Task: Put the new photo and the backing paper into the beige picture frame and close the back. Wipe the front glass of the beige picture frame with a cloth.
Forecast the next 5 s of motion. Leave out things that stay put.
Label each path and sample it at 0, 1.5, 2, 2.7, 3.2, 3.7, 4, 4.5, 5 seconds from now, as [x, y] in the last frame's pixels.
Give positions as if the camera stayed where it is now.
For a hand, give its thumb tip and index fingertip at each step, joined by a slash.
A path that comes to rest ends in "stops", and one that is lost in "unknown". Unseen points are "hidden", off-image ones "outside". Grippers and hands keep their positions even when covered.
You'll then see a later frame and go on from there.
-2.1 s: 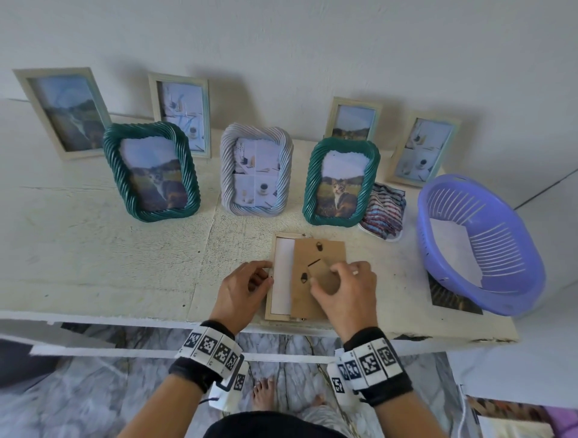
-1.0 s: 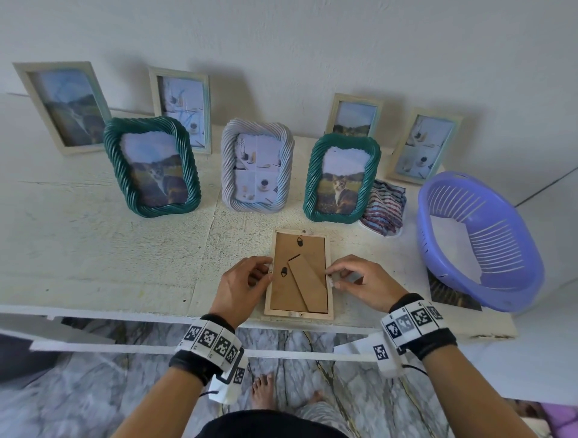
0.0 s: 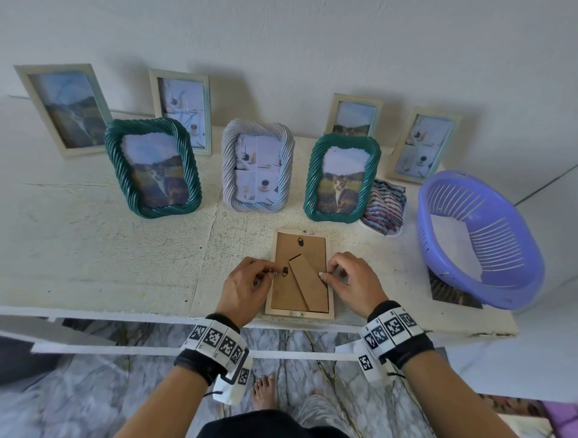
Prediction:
beige picture frame: [301, 274] [300, 273] [300, 274] [301, 273] [353, 272] [325, 251] [308, 244] [303, 242] [311, 240]
striped cloth: [386, 207] [386, 207] [386, 207] [386, 207] [386, 207] [386, 207] [382, 198] [385, 192] [347, 219]
left hand: [270, 274]/[280, 270] [273, 275]/[276, 260] [273, 277]/[275, 256] [274, 262]/[273, 245] [305, 253]/[314, 249] [294, 234]/[293, 218] [277, 227]/[276, 211] [272, 227]/[272, 208] [285, 218]/[276, 199]
right hand: [321, 276]/[331, 277] [292, 317]/[311, 254] [297, 302]/[311, 255] [309, 276]/[318, 245] [365, 256]/[364, 247] [375, 233]/[370, 224] [380, 199]/[387, 192] [380, 206]/[388, 189] [355, 236]/[349, 211]

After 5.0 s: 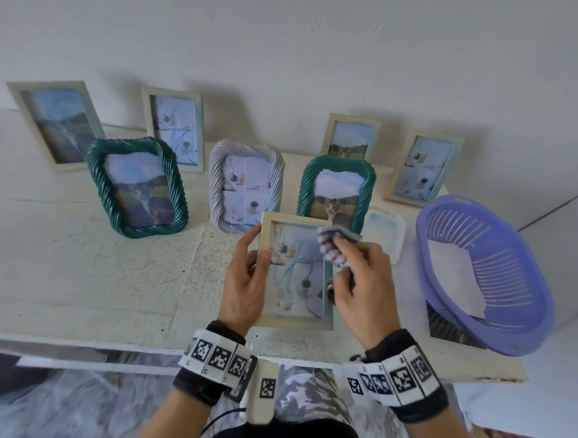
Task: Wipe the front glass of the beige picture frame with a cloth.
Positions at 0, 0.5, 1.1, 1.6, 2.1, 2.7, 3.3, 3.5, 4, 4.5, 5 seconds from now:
beige picture frame: [295, 271] [294, 275] [299, 276] [297, 274] [296, 272] [283, 265] [284, 268] [280, 265] [275, 270] [285, 278] [288, 283]
striped cloth: [335, 248] [313, 265] [301, 262] [301, 268] [306, 250] [287, 284] [316, 268] [307, 294] [303, 303] [313, 260] [292, 261]
left hand: [267, 248]/[260, 225] [266, 253]/[263, 227] [269, 251]/[267, 225] [265, 247]/[263, 222] [263, 246]/[260, 222] [249, 242]/[248, 218] [250, 241]/[248, 217] [247, 238]/[246, 214] [244, 242]/[243, 217] [252, 250]/[250, 226] [251, 260]/[247, 232]
right hand: [342, 269]/[338, 240] [325, 290]/[309, 258] [315, 290]/[299, 258] [320, 285]/[294, 262] [320, 271]/[299, 243] [304, 305]/[279, 287] [333, 286]/[307, 269] [327, 311]/[300, 297] [324, 320]/[294, 313] [327, 276]/[297, 256] [307, 281]/[285, 251]

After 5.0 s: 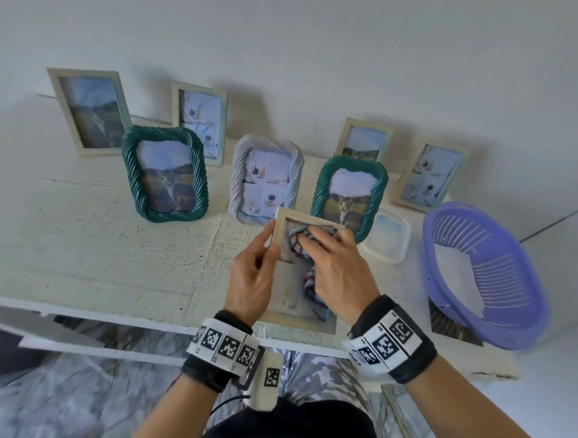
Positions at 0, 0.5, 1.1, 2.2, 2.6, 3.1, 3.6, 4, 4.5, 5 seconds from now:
beige picture frame: [305, 269] [303, 268] [291, 265] [281, 250] [285, 249] [304, 249] [297, 247] [290, 239] [315, 243] [311, 144]
striped cloth: [310, 249] [304, 251] [287, 287] [390, 223] [388, 223] [388, 233] stops
left hand: [272, 246]/[269, 220] [276, 238]/[274, 214] [263, 239]/[265, 217] [254, 230]/[249, 204] [256, 230]/[255, 206] [284, 226]/[275, 216] [309, 228]/[304, 242] [307, 225]/[305, 219] [252, 178]/[295, 215] [280, 76]/[301, 121]
right hand: [322, 270]/[302, 241] [312, 272]/[294, 246] [299, 303]/[278, 294] [387, 227]/[397, 219] [376, 234]/[389, 221] [338, 255]/[325, 242] [295, 265]/[301, 240] [319, 255]/[316, 251] [356, 230]/[321, 223] [357, 152]/[345, 145]

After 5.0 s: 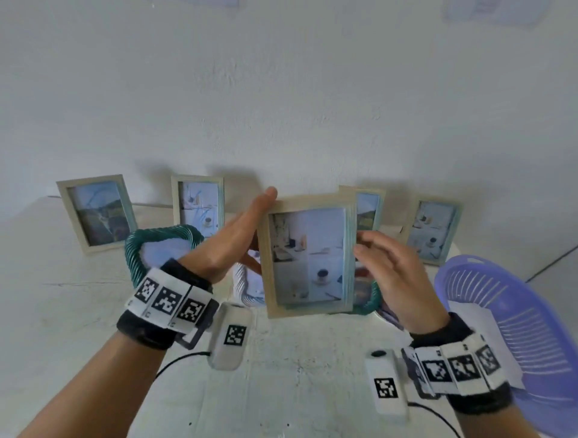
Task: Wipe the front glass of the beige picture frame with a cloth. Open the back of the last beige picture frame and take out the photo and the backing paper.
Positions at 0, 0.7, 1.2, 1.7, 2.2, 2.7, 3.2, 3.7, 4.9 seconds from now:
beige picture frame: [308, 256] [289, 164] [282, 193] [285, 201] [287, 209] stops
beige picture frame: [199, 208] [199, 208] [199, 208] [199, 208] [199, 208] [198, 200] [245, 167] [300, 293] [316, 365]
left hand: [271, 190]/[295, 217] [276, 135]/[281, 158] [275, 171]/[274, 189] [274, 170]/[272, 188] [200, 162]/[205, 157] [175, 168]/[178, 170] [205, 110]/[220, 117] [265, 231]/[273, 227] [287, 350]/[283, 346]
right hand: [354, 246]/[341, 238] [319, 145]/[314, 140] [307, 179]/[301, 175] [311, 185]/[304, 179] [243, 165]/[244, 167] [218, 168]/[218, 168] [277, 134]/[281, 153] [338, 269]/[320, 269] [355, 360]/[347, 355]

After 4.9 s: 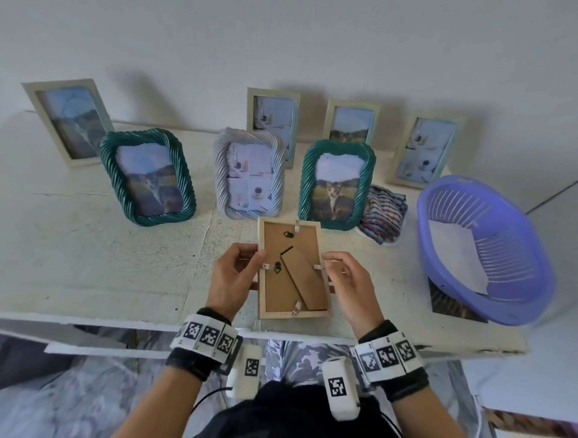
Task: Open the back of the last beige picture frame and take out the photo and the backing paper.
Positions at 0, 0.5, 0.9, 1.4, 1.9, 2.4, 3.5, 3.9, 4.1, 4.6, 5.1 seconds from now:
beige picture frame: [293, 268] [296, 284] stops
brown backing board with stand: [293, 268] [296, 283] [297, 283] [298, 284] [298, 283] [297, 282] [293, 283] [294, 282] [302, 282] [358, 292] [364, 286]
left hand: [263, 252]/[261, 250] [275, 280]/[265, 264] [277, 270]/[265, 265] [273, 276]/[265, 262] [272, 277]/[267, 262] [272, 278]/[267, 261] [273, 278]/[267, 262] [268, 279]/[267, 263] stops
right hand: [328, 262]/[320, 258] [319, 286]/[314, 275] [322, 290]/[322, 274] [313, 252]/[320, 247] [310, 243]/[314, 245] [308, 254]/[308, 243] [287, 319]/[290, 312] [289, 295]/[293, 278] [300, 290]/[304, 280] [359, 308]/[358, 288] [271, 313]/[290, 256]

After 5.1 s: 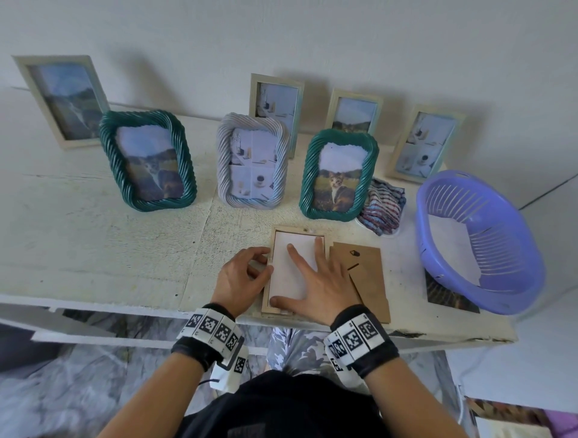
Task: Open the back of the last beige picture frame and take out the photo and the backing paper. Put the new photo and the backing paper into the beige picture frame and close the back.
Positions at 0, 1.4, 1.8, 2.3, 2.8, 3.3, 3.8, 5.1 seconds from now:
coffee collage photo: [294, 269] [310, 259] [296, 268] [379, 306] [460, 348] [466, 301] [445, 301] [445, 301]
purple plastic basket: [480, 241] [480, 241] [480, 241] [480, 241] [490, 244] [514, 237] [504, 248] [503, 242]
left hand: [269, 268]/[268, 252] [269, 247]/[268, 241] [281, 246]/[294, 248] [345, 265]/[342, 242] [442, 283]/[447, 266] [471, 266]/[459, 252] [450, 287]/[445, 268] [449, 269]/[444, 256]
right hand: [273, 300]/[292, 244] [326, 246]/[352, 204] [333, 255]/[335, 237] [404, 337]/[399, 334] [482, 384]/[472, 377] [491, 306]/[489, 317] [521, 299]/[517, 308] [463, 205]/[448, 201]

